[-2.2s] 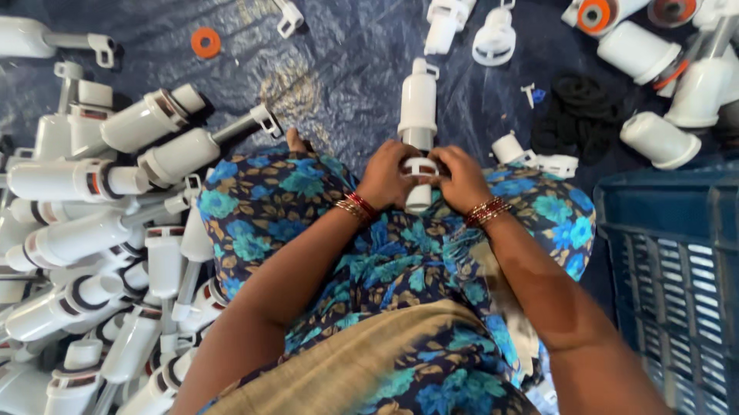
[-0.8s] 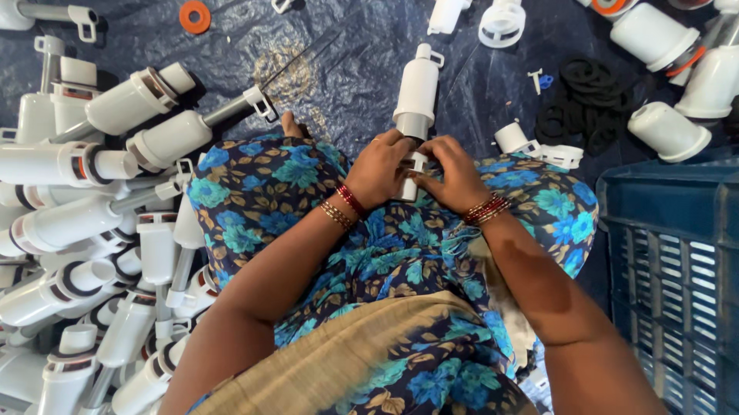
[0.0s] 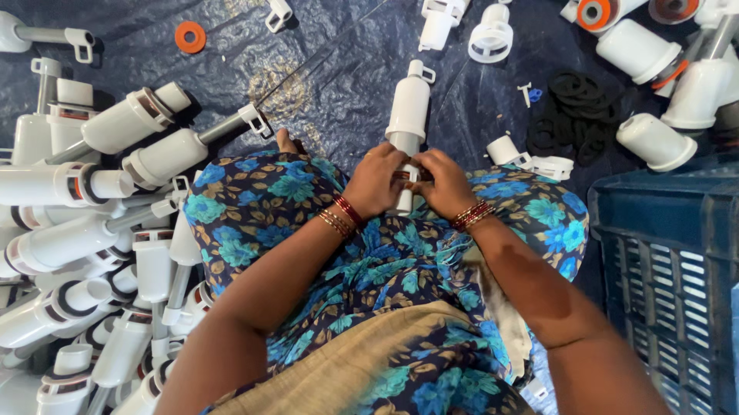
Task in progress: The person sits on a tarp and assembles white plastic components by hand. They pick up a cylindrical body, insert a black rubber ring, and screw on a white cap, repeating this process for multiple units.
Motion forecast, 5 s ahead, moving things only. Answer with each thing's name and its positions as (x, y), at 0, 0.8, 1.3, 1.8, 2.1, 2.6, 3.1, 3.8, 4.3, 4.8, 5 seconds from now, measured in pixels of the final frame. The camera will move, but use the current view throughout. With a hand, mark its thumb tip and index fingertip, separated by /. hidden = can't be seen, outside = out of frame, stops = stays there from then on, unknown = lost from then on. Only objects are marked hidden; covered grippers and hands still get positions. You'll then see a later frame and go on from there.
white cylindrical valve body with grey stem: (409, 111) (414, 97) (401, 109) (389, 116) (387, 124) (388, 126) (381, 140) (375, 151) (376, 148) (372, 143) (370, 135)
white slotted cap: (406, 188) (417, 146) (331, 78) (337, 90) (341, 92) (348, 86) (335, 111) (334, 116) (333, 108) (328, 105) (329, 96)
left hand: (403, 181)/(402, 163) (426, 160)/(410, 109) (328, 73)/(349, 72) (339, 82)/(346, 73) (347, 89)/(352, 76) (356, 103)/(350, 67) (351, 120)/(349, 98) (353, 133)/(350, 108) (350, 120)/(348, 94) (351, 107)/(340, 87) (348, 100)/(335, 74)
right hand: (405, 186)/(412, 160) (437, 144)/(439, 131) (400, 145)/(415, 89) (382, 142)/(393, 85) (375, 152)/(392, 88) (378, 149)/(396, 83) (373, 165)/(371, 105) (358, 182)/(357, 113) (366, 181)/(350, 116) (361, 180)/(349, 115) (351, 162)/(357, 95)

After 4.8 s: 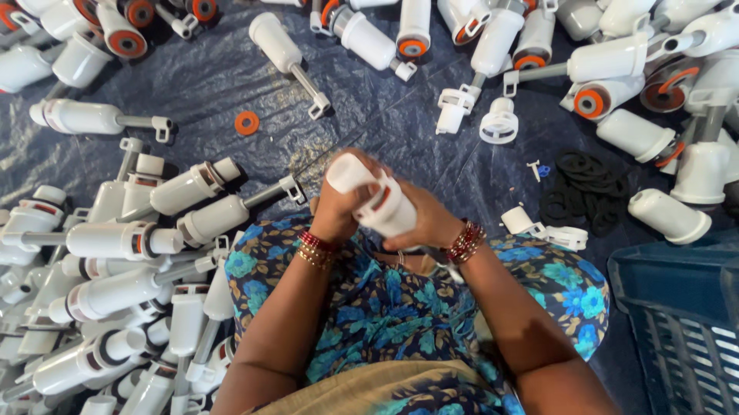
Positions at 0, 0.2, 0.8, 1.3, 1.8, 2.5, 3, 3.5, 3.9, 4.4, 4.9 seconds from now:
white cylindrical valve body with grey stem: (395, 216) (394, 209) (395, 204) (382, 200) (387, 210) (394, 208) (394, 230) (391, 207) (392, 217) (403, 227) (402, 214)
white slotted cap: (358, 182) (359, 176) (363, 181) (345, 187) (357, 195) (364, 195) (363, 209) (358, 192) (354, 202) (375, 217) (412, 197)
left hand: (377, 185)/(369, 168) (376, 179)/(364, 157) (384, 178)/(366, 160) (354, 170)/(342, 171) (373, 190)/(359, 173) (381, 192)/(371, 178) (383, 222)/(380, 201) (374, 184)/(360, 170) (377, 204)/(367, 189) (401, 224)/(391, 202) (428, 212)/(415, 179)
right hand: (384, 248)/(375, 190) (375, 231)/(383, 174) (377, 219)/(388, 174) (374, 205)/(385, 173) (362, 230)/(369, 181) (367, 217)/(388, 182) (374, 254)/(373, 188) (362, 218)/(389, 176) (360, 233)/(380, 187) (379, 251)/(376, 198) (589, 163)/(605, 152)

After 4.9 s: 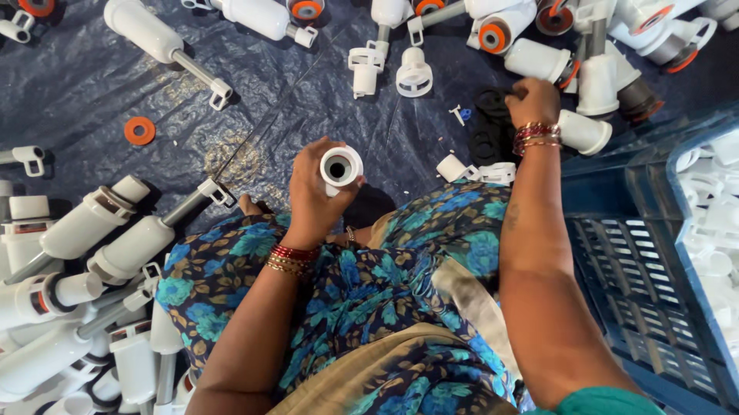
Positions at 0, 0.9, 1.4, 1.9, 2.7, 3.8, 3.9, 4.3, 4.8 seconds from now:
white cylindrical valve body with grey stem: (335, 188) (339, 166) (361, 168) (360, 164) (339, 171) hidden hidden hidden outside
white slotted cap: (341, 167) (347, 145) (358, 145) (357, 144) (335, 153) hidden hidden hidden outside
black rubber ring: hidden (410, 122) (341, 130) (352, 165) (319, 178) hidden hidden hidden hidden
white valve body with grey stem and orange seal: (499, 3) (499, 3) (499, 3) (499, 3) (499, 3) outside outside outside (331, 157)
left hand: (361, 179)/(339, 149) (354, 166)/(335, 131) (341, 163)/(329, 129) (338, 162)/(334, 127) (352, 173)/(323, 137) (321, 164)/(309, 137) (320, 165)/(307, 139) (328, 157)/(300, 123) (324, 175)/(289, 126)
right hand: (502, 95)/(513, 82) (433, 108)/(428, 102) (353, 160)/(349, 131) (356, 161)/(347, 122) (360, 173)/(340, 127) (414, 1)/outside outside (427, 99)/(458, 73) (388, 153)/(395, 138)

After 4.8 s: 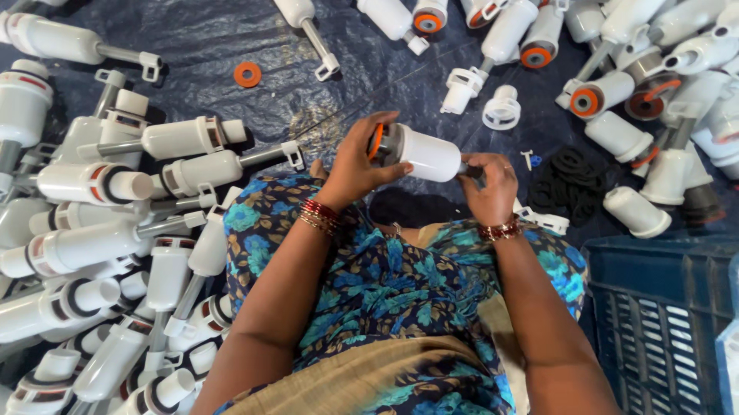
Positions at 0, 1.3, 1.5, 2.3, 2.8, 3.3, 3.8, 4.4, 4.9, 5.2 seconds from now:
white valve body with grey stem and orange seal: (425, 154) (438, 144) (438, 147) (418, 123) (428, 126) (429, 128) (434, 129) stops
white slotted cap: (502, 108) (510, 126) (496, 131) (435, 163) (436, 177) (432, 177) (429, 182) (427, 187) (426, 198) (425, 194)
left hand: (407, 170)/(392, 117) (405, 147)/(403, 143) (409, 148)/(412, 138) (423, 158)/(425, 145) (427, 168)/(428, 152) (425, 166)/(428, 148) (421, 175)/(420, 157) (420, 176)/(419, 158) (421, 186)/(424, 170) (424, 182)/(426, 164)
right hand: (460, 173)/(475, 162) (491, 125)/(526, 109) (481, 134)/(513, 123) (453, 189)/(467, 164) (450, 171)/(447, 161) (446, 175)/(446, 158) (440, 178)/(443, 162) (433, 180)/(441, 162) (422, 189)/(431, 173) (429, 185)/(435, 170)

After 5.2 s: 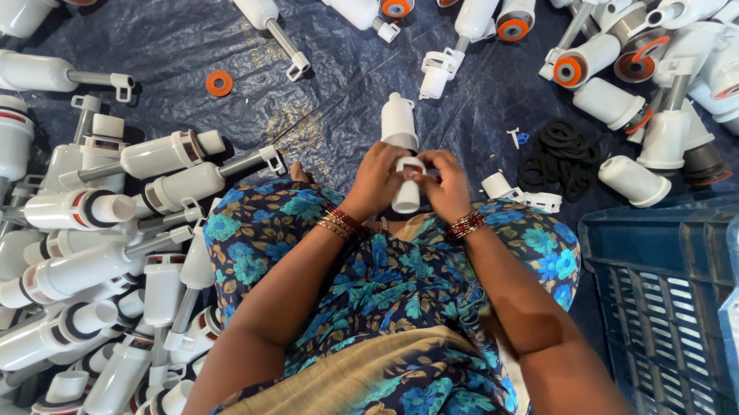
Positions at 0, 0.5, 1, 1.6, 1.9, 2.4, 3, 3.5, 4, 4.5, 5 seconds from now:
white valve body with grey stem and orange seal: (400, 124) (398, 120) (399, 126) (401, 112) (400, 115) (416, 156) (394, 137) (391, 153) (388, 171) stops
white slotted cap: (408, 186) (407, 184) (405, 192) (405, 160) (404, 162) (367, 139) (345, 120) (349, 128) (354, 130) (345, 136) (345, 141)
left hand: (407, 172)/(406, 154) (400, 171)/(404, 155) (401, 181)/(408, 162) (417, 177)/(393, 134) (417, 180)/(402, 132) (330, 120)/(376, 114) (353, 110)/(361, 107) (361, 121)/(365, 116) (364, 139)/(378, 118) (359, 133)/(363, 120) (359, 143)/(352, 124)
right hand: (413, 174)/(418, 159) (408, 177)/(416, 154) (407, 183)/(415, 163) (422, 163)/(421, 147) (419, 165)/(419, 146) (414, 186)/(427, 130) (394, 161)/(401, 113) (388, 175)/(397, 126) (380, 197)/(383, 139) (369, 194)/(384, 137) (371, 199)/(381, 142)

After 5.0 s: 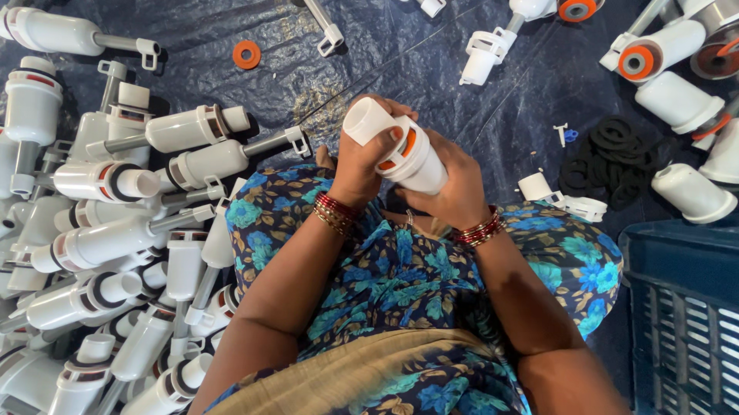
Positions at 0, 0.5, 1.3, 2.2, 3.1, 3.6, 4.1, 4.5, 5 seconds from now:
white valve body with grey stem and orange seal: (420, 167) (417, 190) (421, 181) (414, 185) (410, 158) (414, 177) (412, 174) (410, 174) (414, 157)
white slotted cap: (379, 130) (378, 137) (381, 138) (388, 156) (378, 133) (384, 145) (388, 140) stops
left hand: (393, 134)/(388, 111) (393, 144)/(393, 123) (396, 148)/(392, 118) (410, 177)/(409, 148) (400, 129)/(384, 108) (404, 158)/(398, 132) (404, 158)/(401, 129) (402, 162)/(400, 133) (409, 138)/(389, 117)
right hand: (400, 192)/(417, 132) (401, 211)/(399, 154) (406, 208)/(408, 148) (394, 215)/(405, 134) (390, 176)/(416, 126) (393, 202)/(402, 139) (387, 200)/(402, 133) (389, 199)/(402, 134) (388, 173)/(408, 124)

